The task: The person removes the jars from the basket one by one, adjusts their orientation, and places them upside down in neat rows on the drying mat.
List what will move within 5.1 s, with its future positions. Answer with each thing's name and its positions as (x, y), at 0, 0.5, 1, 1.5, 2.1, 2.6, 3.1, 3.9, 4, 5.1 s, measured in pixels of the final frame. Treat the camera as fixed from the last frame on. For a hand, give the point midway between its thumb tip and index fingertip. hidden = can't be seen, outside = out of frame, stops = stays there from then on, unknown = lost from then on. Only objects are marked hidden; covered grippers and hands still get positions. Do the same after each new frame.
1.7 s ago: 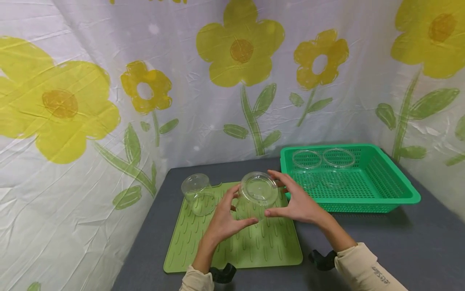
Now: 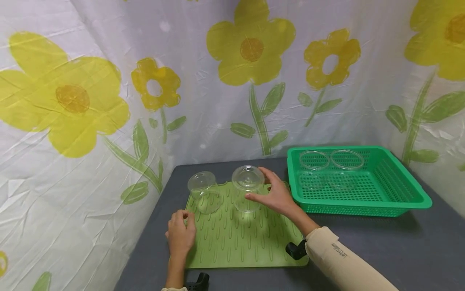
clear plastic jar: (248, 188) (243, 189) (238, 190) stops
left hand: (188, 214) (191, 226) stops
right hand: (248, 181) (242, 181) (237, 180) (235, 180) (234, 180) (236, 180) (243, 171) (320, 146) (325, 145) (348, 159)

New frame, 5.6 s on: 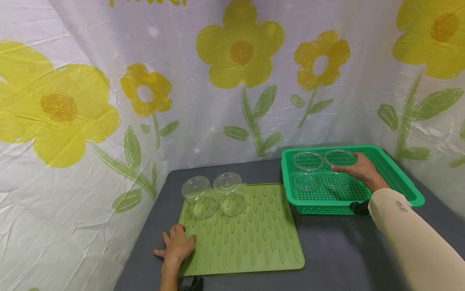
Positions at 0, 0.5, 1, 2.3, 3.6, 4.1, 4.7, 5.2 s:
clear plastic jar: (339, 169) (342, 168) (348, 161) (330, 143) (266, 177) (259, 186) (258, 190) (255, 192)
left hand: (187, 232) (186, 232) (186, 231) (195, 195) (241, 182) (247, 186) (246, 188) (242, 190)
right hand: (340, 159) (345, 157) (352, 150) (331, 133) (265, 167) (257, 179) (256, 182) (260, 187)

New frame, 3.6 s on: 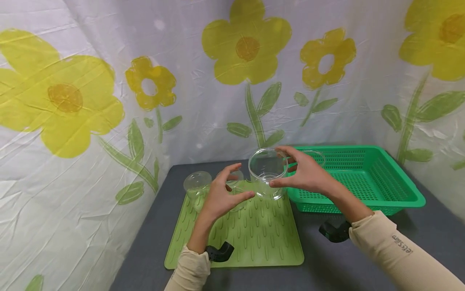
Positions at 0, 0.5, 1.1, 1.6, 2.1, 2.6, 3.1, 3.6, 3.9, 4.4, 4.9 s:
clear plastic jar: (269, 174) (262, 182) (261, 186) (258, 189) (260, 191) (261, 193) (263, 196) (261, 199) (260, 199) (261, 198) (261, 195)
left hand: (244, 178) (249, 182) (248, 185) (244, 186) (244, 188) (245, 191) (245, 191) (253, 195) (252, 195) (249, 195) (240, 192)
right hand: (268, 164) (259, 176) (258, 179) (262, 184) (261, 189) (262, 191) (262, 196) (261, 201) (260, 201) (262, 198) (270, 190)

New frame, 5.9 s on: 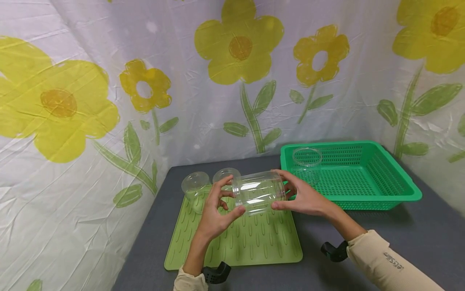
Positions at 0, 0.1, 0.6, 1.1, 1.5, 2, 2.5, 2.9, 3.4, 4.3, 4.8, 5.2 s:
clear plastic jar: (259, 192) (259, 192) (259, 191) (260, 192) (260, 195) (261, 200) (259, 201) (252, 197) (249, 198) (262, 184) stops
left hand: (235, 191) (234, 191) (235, 191) (237, 189) (247, 193) (254, 199) (252, 201) (241, 198) (239, 199) (216, 194) (203, 198) (198, 199)
right hand: (267, 185) (267, 185) (267, 184) (265, 186) (261, 192) (258, 198) (255, 198) (252, 191) (249, 191) (259, 176) stops

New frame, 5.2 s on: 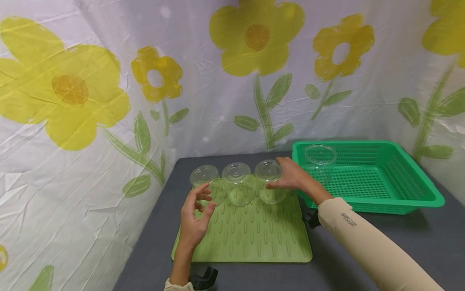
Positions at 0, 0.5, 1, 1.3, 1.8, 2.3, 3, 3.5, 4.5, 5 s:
clear plastic jar: (319, 165) (319, 165) (319, 165) (319, 165) (319, 165) (319, 166) (318, 166) (321, 164) (323, 147) (301, 159)
left hand: (208, 194) (208, 195) (210, 195) (211, 195) (212, 195) (212, 197) (212, 198) (213, 198) (226, 192) (242, 185)
right hand: (267, 171) (267, 171) (268, 167) (278, 152) (313, 140) (319, 149) (320, 155) (322, 153) (322, 137) (299, 148)

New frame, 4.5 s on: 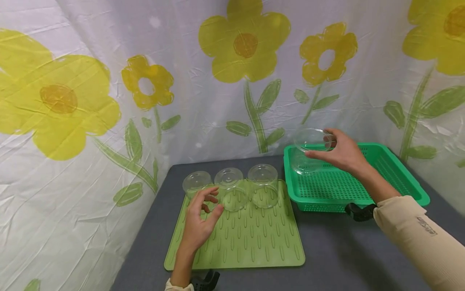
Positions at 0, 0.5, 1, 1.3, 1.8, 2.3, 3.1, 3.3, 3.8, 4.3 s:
clear plastic jar: (311, 150) (289, 162) (272, 181) (266, 190) (263, 196) (259, 198) (262, 198) (262, 199) (264, 200) (265, 202)
left hand: (217, 197) (233, 189) (247, 185) (253, 189) (254, 197) (249, 196) stops
right hand: (310, 140) (288, 152) (270, 172) (263, 184) (261, 190) (262, 191) (266, 197) (266, 197) (267, 198) (270, 201)

